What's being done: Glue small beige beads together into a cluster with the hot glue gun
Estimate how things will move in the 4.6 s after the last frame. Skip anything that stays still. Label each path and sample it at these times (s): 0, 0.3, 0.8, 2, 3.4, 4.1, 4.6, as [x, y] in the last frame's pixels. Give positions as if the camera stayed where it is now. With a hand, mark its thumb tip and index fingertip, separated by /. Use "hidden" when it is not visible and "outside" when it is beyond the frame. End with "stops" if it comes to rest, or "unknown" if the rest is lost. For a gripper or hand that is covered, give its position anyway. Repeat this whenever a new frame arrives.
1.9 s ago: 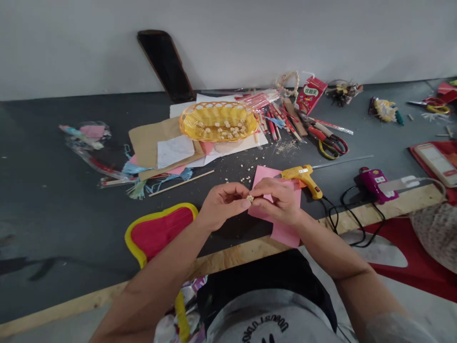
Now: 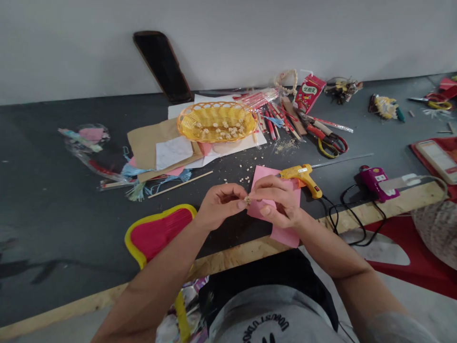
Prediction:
small beige bead cluster: [247, 201] [248, 201] [248, 201] [248, 199] [248, 197] [252, 187] [256, 183]
left hand: [247, 205]/[246, 202] [248, 205]/[245, 202] [247, 205]/[246, 202] [248, 203]/[245, 202] [247, 194]/[247, 200] [246, 187]/[246, 194] [249, 194]/[248, 186]
right hand: [261, 209]/[249, 200] [263, 207]/[249, 200] [264, 209]/[249, 201] [251, 212]/[246, 192] [249, 202]/[245, 195] [253, 191]/[248, 188] [256, 186]/[252, 182]

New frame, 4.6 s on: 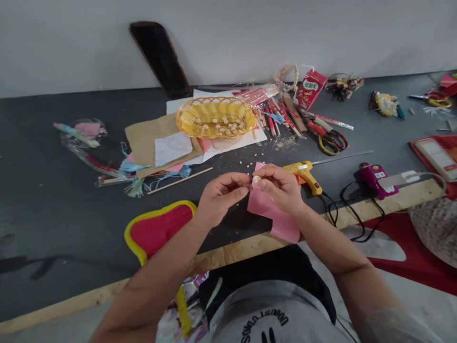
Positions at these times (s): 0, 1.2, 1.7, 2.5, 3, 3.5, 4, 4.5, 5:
small beige bead cluster: [256, 179] [249, 189] [250, 184] [250, 192] [253, 192] [247, 191] [248, 191] [250, 198] [251, 198]
left hand: [249, 190]/[248, 181] [249, 190]/[249, 190] [248, 188]/[249, 184] [251, 194]/[251, 194] [254, 194]/[254, 191] [252, 198]/[245, 191] [250, 196]/[247, 191] [251, 200]/[247, 199] [251, 201]/[247, 200]
right hand: [257, 182]/[253, 177] [247, 200]/[245, 184] [255, 189]/[248, 181] [256, 186]/[249, 185] [259, 184]/[259, 192] [251, 196]/[242, 186] [250, 197]/[244, 188] [250, 204]/[244, 196] [250, 209]/[246, 196]

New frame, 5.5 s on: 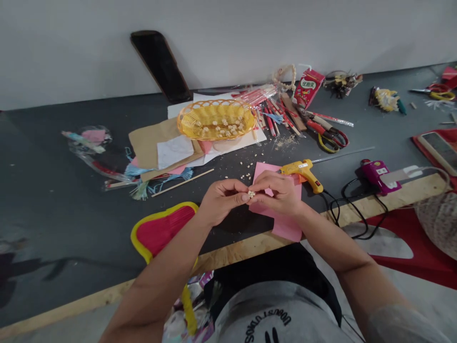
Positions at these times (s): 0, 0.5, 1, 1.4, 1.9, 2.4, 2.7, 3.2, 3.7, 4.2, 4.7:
small beige bead cluster: [251, 194] [249, 192] [251, 194] [252, 196] [249, 194] [250, 195] [249, 193] [249, 196] [249, 194] [250, 191] [237, 128]
left hand: [252, 197]/[248, 198] [249, 193]/[249, 192] [252, 194]/[248, 197] [254, 198]/[249, 199] [249, 196]/[247, 197] [250, 198]/[246, 199] [247, 195]/[249, 193] [251, 196]/[247, 199] [249, 192]/[245, 197] [250, 192]/[245, 195] [230, 177]/[228, 189]
right hand: [249, 202]/[248, 194] [250, 202]/[251, 192] [255, 191]/[254, 195] [257, 192]/[257, 197] [255, 190]/[252, 193] [250, 200]/[243, 193] [249, 197]/[244, 191] [252, 198]/[243, 193] [249, 199]/[246, 192] [248, 196]/[247, 190] [241, 137]/[236, 134]

